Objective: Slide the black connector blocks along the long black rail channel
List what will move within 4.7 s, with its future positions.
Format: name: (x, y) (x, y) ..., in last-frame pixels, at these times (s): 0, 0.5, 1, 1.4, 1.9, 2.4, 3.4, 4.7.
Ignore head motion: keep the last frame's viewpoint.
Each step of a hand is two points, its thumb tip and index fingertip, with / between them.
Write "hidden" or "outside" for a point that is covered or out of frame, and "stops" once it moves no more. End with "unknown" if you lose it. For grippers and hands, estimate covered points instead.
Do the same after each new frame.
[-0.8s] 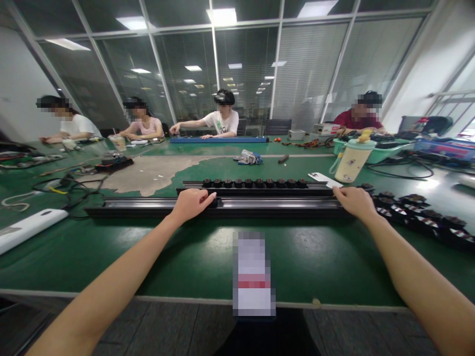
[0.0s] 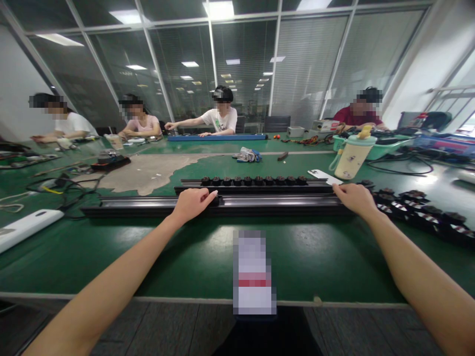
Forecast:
black connector block: (215, 198) (216, 198) (224, 199) (224, 199) (226, 200) (230, 199) (234, 199) (239, 199)
left hand: (216, 192)/(202, 204) (218, 192)/(205, 204) (223, 196)/(215, 205) (222, 197)/(216, 204) (221, 195)/(217, 203) (223, 196)/(222, 203) (227, 199)/(227, 202) (230, 205)/(233, 203)

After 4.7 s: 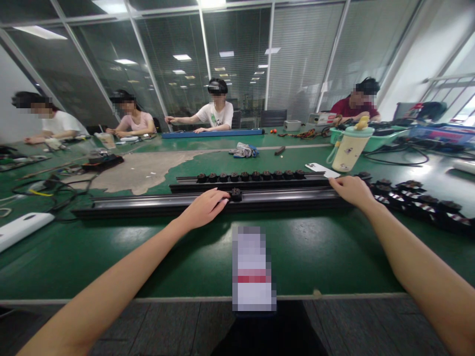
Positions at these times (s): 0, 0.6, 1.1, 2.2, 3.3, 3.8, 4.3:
black connector block: (236, 195) (240, 195) (242, 194) (247, 194) (248, 194) (250, 194) (253, 194)
left hand: (227, 202)/(230, 200) (230, 205)/(234, 200) (231, 206)/(236, 200) (234, 209)/(240, 201) stops
right hand: (329, 180)/(332, 188) (329, 180)/(331, 188) (329, 180)/(331, 187) (330, 176)/(332, 187) (265, 210)/(257, 198) stops

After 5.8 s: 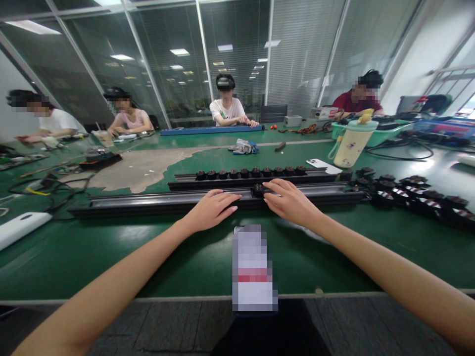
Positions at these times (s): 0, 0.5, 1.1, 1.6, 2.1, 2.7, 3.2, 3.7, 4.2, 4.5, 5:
black connector block: (258, 191) (262, 190) (264, 190) (267, 190) (269, 189) (271, 189) (272, 190) (274, 189) stops
right hand: (268, 201)/(267, 200) (269, 199)/(274, 202) (270, 198)/(276, 203) (274, 197)/(279, 203) (276, 197)/(281, 202) (278, 196)/(282, 201) (280, 195)/(284, 200) stops

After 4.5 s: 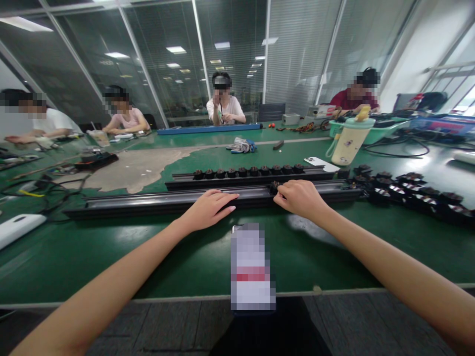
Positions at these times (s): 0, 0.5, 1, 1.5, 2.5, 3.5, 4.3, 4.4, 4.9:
black connector block: (274, 188) (274, 188) (276, 187) (277, 187) (280, 186) (283, 186) stops
right hand: (279, 193)/(284, 198) (279, 192)/(284, 197) (281, 193)/(286, 197) (281, 192)/(286, 196) (284, 190)/(289, 195) (286, 189)/(292, 195) stops

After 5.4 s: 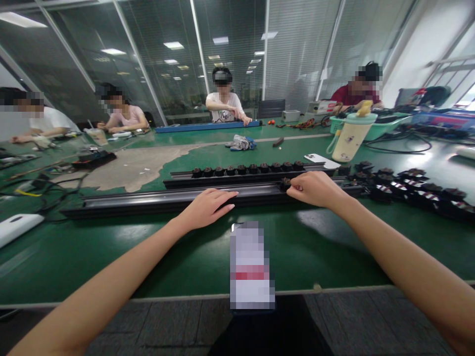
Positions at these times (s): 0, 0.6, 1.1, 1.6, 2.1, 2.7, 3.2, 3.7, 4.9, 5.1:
black connector block: (286, 184) (286, 184) (288, 183) (288, 183) (289, 183) (291, 182) (292, 181) (295, 180) stops
right hand: (291, 188)/(299, 194) (290, 188)/(297, 194) (289, 186)/(297, 192) (281, 187)/(287, 176) (282, 185)/(281, 182) (285, 183)/(284, 180) (284, 184)/(287, 178) (287, 184)/(294, 181) (291, 183)/(295, 181) (292, 183)/(296, 181)

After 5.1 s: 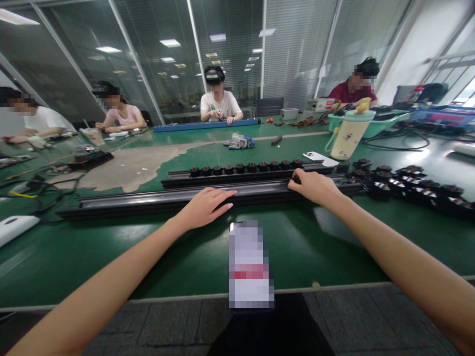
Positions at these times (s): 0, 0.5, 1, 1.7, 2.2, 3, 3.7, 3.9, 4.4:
black connector block: (297, 179) (298, 178) (298, 178) (299, 179) (299, 178) (304, 178) (305, 177) stops

